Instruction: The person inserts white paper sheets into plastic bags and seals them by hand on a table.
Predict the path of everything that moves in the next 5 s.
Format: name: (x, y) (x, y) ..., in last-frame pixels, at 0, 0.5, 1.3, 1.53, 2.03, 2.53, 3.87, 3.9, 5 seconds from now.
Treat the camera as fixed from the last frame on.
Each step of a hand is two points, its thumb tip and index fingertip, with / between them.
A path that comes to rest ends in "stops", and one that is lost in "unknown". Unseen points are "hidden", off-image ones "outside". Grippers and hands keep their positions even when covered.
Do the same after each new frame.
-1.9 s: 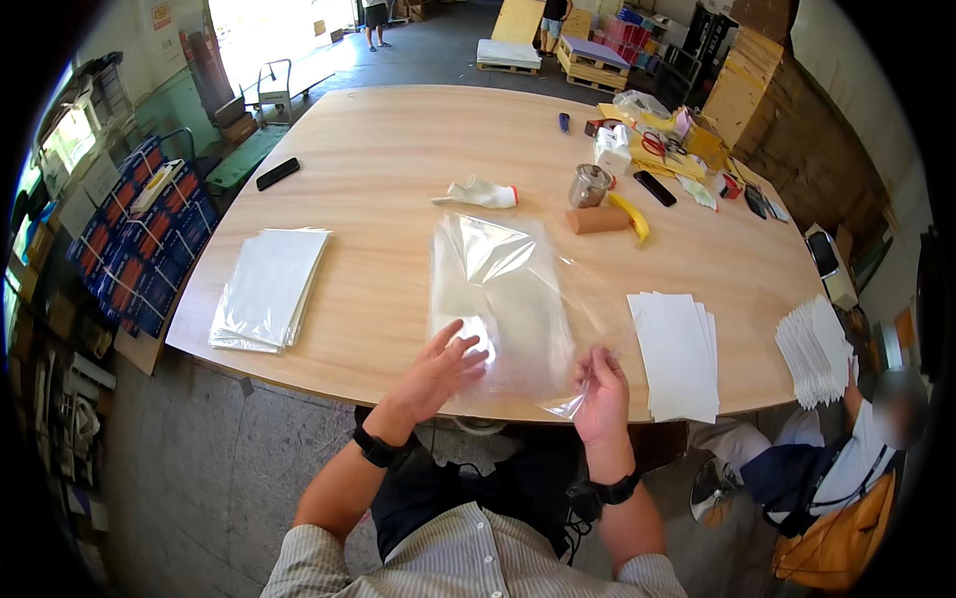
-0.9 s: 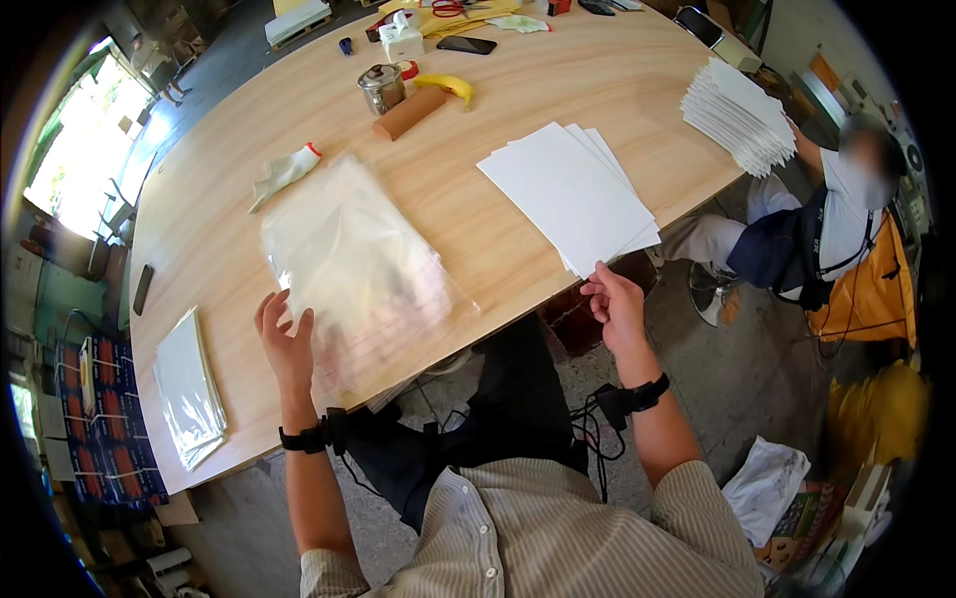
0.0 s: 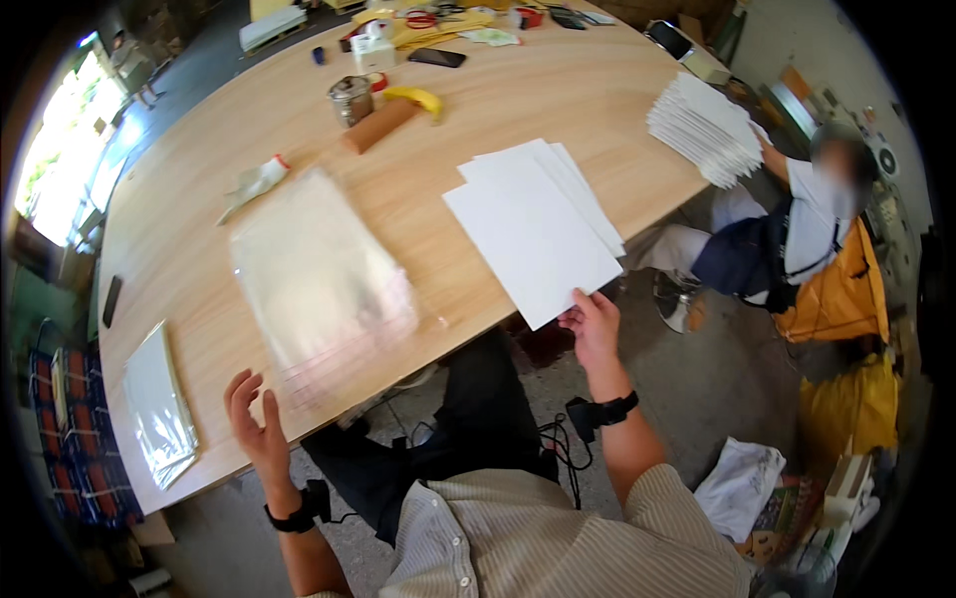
clear plastic bag: (332, 296) (332, 296) (331, 303) (330, 300) (329, 305) (332, 311) (351, 301) (352, 303) (358, 306)
white paper sheet: (530, 244) (538, 313) (489, 422) (495, 408) (503, 388) (504, 383) (349, 300) (350, 302) (356, 309)
left hand: (267, 393)/(257, 379) (365, 404)/(356, 382) (366, 376)/(365, 376) (378, 378)/(375, 378) (388, 384)/(385, 386) (402, 383)/(399, 385) (386, 389)/(380, 380) (383, 392)/(376, 382) (450, 349)/(462, 317)
right hand: (576, 290)/(571, 290) (626, 361)/(615, 335) (596, 421)/(579, 408) (603, 421)/(587, 406) (604, 410)/(592, 394) (599, 412)/(587, 394) (416, 348)/(411, 341) (418, 352)/(412, 345) (484, 327)/(486, 322)

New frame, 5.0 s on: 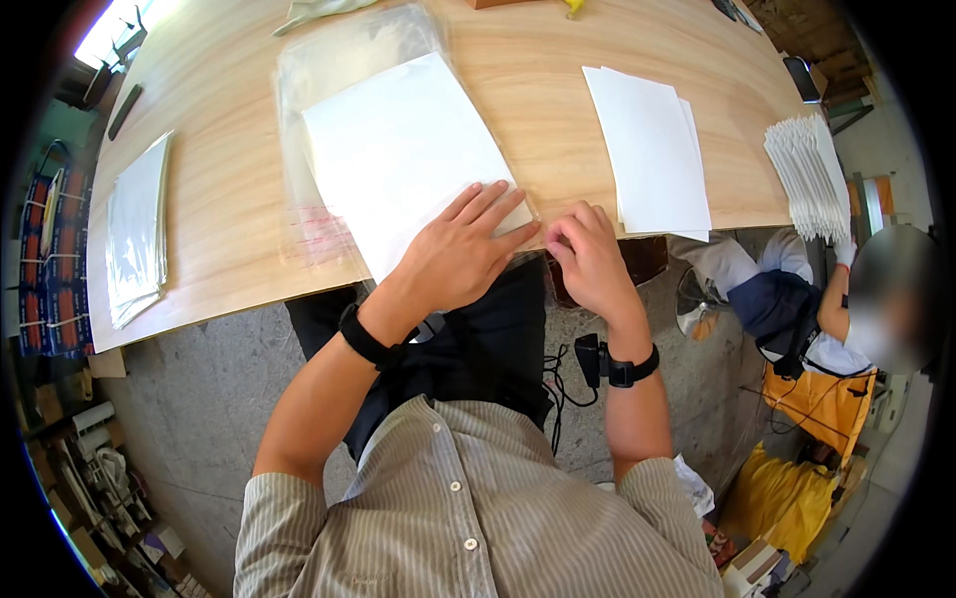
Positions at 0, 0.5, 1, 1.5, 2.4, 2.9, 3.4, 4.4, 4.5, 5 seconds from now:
thin adhesive backing strip: hidden hidden hidden hidden hidden hidden hidden (603, 309) (607, 302) (626, 266)
left hand: (507, 252)/(535, 222) (505, 253)/(534, 222) (507, 254)/(536, 223) (507, 256)/(536, 224) (517, 261)/(543, 222) (516, 260)/(539, 223) (516, 262)/(537, 224) (517, 259)/(536, 221) (516, 270)/(537, 226) (377, 331)/(402, 284)
right hand: (550, 244)/(555, 239) (551, 241)/(555, 238) (549, 241)/(553, 240) (549, 242)/(553, 243) (554, 244)/(556, 243) (550, 241)/(553, 242) (555, 242)/(554, 242) (633, 328)/(630, 326) (641, 300)/(641, 298) (650, 264)/(657, 251)

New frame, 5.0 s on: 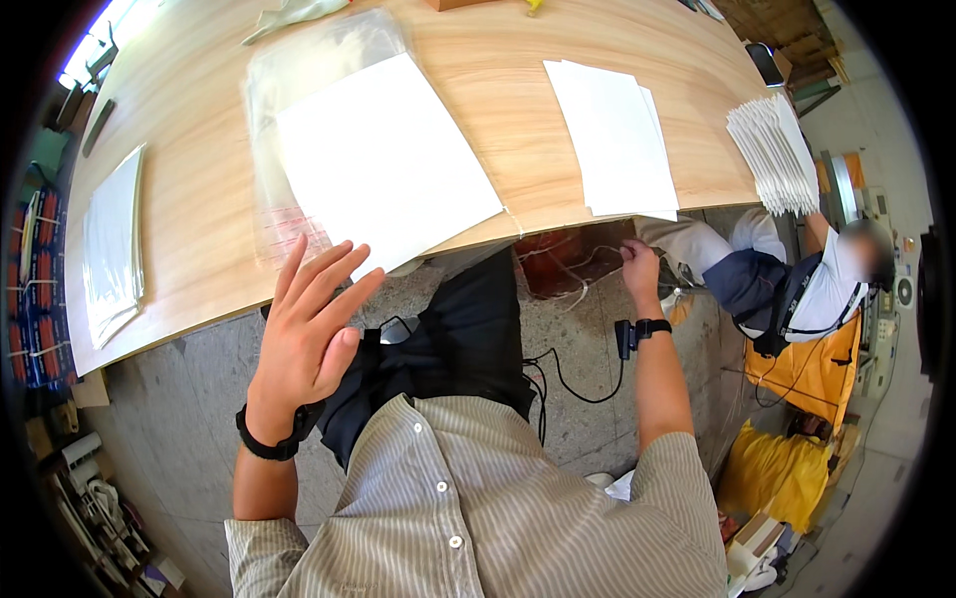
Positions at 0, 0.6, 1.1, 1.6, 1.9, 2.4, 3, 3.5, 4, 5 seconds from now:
clear plastic bag: (385, 161) (385, 161) (385, 161) (385, 161) (376, 170) (376, 170) (377, 170) (373, 165) (380, 168) (197, 188)
white paper sheet: (385, 161) (385, 161) (385, 161) (385, 161) (376, 170) (376, 170) (377, 170) (373, 165) (380, 168) (197, 188)
thin adhesive backing strip: (596, 254) (619, 262) hidden hidden hidden hidden hidden hidden hidden hidden
left hand: (356, 324)/(376, 277) (327, 327)/(337, 282) (340, 329)/(333, 280) (371, 303)/(379, 284) (353, 291)/(350, 285) (334, 280)/(327, 277) (328, 276)/(307, 249) (393, 311)/(374, 244) (342, 321)/(308, 277) (174, 275)/(173, 250)
right hand: (620, 249)/(626, 237) (634, 246)/(635, 226) (619, 248)/(625, 227) (519, 266)/(508, 217) (483, 244)/(481, 228) (475, 218)/(481, 214) (482, 201)/(494, 195) (454, 255)/(454, 210) (473, 236)/(477, 196) (473, 250)/(476, 207)

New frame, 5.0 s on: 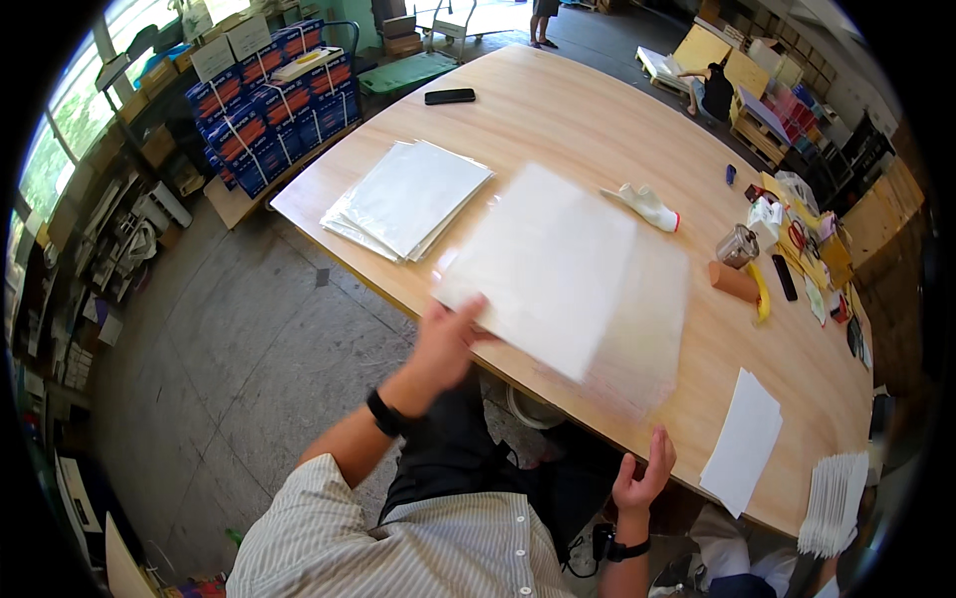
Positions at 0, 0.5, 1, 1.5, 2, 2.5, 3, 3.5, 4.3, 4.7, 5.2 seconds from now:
clear plastic bag: (538, 269) (407, 193) stops
white paper sheet: (538, 269) (407, 193) stops
left hand: (480, 296)/(483, 277) (358, 205)/(345, 199) (426, 238)/(429, 214) (412, 224)/(410, 203) (519, 390)/(552, 355) (517, 357)/(538, 351) (543, 339)/(546, 340) (539, 336)/(546, 338) (533, 378)/(535, 367) (543, 383)/(555, 373) (562, 389)/(574, 363)
right hand: (630, 455)/(656, 433) (637, 438)/(653, 418) (637, 440)/(654, 421) (628, 432)/(648, 414) (599, 418)/(623, 397) (603, 417)/(624, 400) (602, 416)/(623, 399) (596, 419)/(624, 397) (602, 416)/(607, 411) (592, 415)/(612, 402) (705, 396)/(697, 391)

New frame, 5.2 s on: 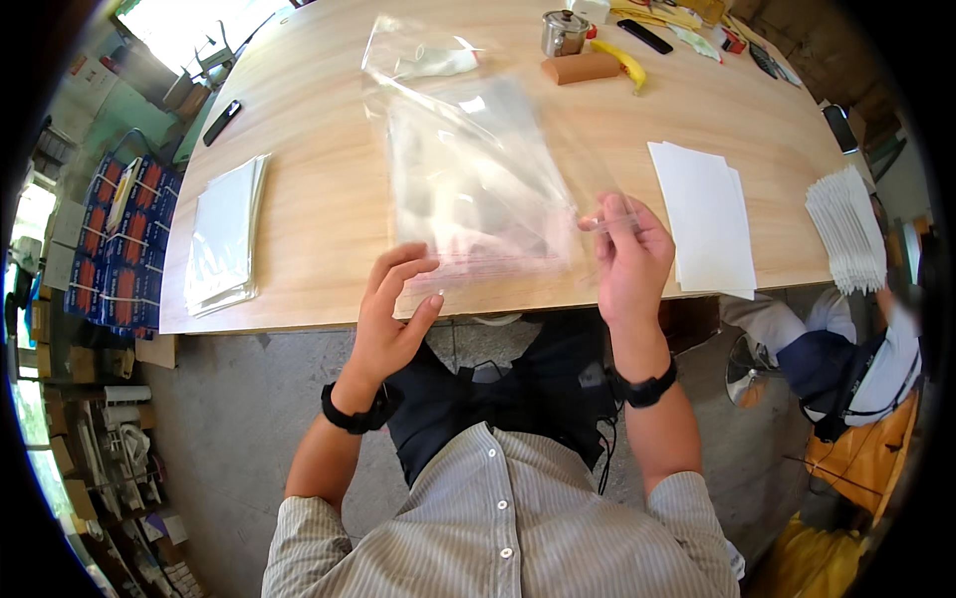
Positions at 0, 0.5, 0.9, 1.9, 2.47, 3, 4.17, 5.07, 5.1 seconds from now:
clear plastic bag: (485, 164) (496, 215) (488, 215) (483, 210) (483, 210) (483, 210) (476, 202) (484, 203) (485, 205)
white paper sheet: (704, 218) (704, 218) (704, 218) (705, 222) (714, 219) (650, 276) (598, 340) (579, 393) (579, 391)
left hand: (441, 300)/(435, 265) (450, 270)/(444, 238) (425, 255)/(424, 230) (398, 276)/(393, 249) (508, 358)/(520, 338) (611, 330)/(613, 310) (459, 303)/(472, 280) (483, 292)/(481, 290) (486, 293)/(484, 292)
right hand: (608, 202)/(596, 201) (568, 283)/(554, 282) (561, 293)/(551, 298) (690, 299)/(692, 277) (733, 289)/(733, 274) (624, 385)/(630, 379) (694, 396)/(683, 377) (677, 429)/(665, 412) (677, 429)/(665, 412)

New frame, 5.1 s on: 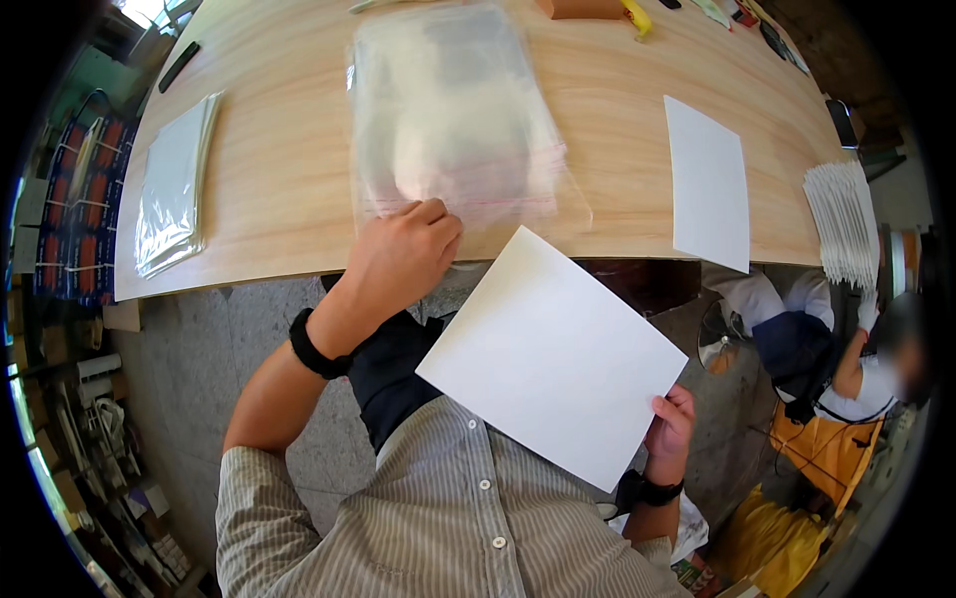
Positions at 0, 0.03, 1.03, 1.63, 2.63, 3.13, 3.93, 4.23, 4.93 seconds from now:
clear plastic bag: (457, 138) (458, 140) (446, 160) (475, 164) (479, 143) (478, 154) stops
white paper sheet: (556, 356) (556, 354) (570, 309) (528, 214) (484, 139) (481, 149) stops
left hand: (451, 238)/(449, 236) (454, 239)/(453, 239) (477, 263)/(475, 260) (499, 290)/(515, 276) (499, 260)/(512, 243) (536, 257)/(569, 232) stops
right hand: (658, 401)/(646, 381) (658, 401)/(646, 381) (647, 379)/(634, 368) (597, 296)/(585, 290) (598, 251)/(601, 232) (582, 250)/(588, 247) (588, 252)/(589, 247) stops

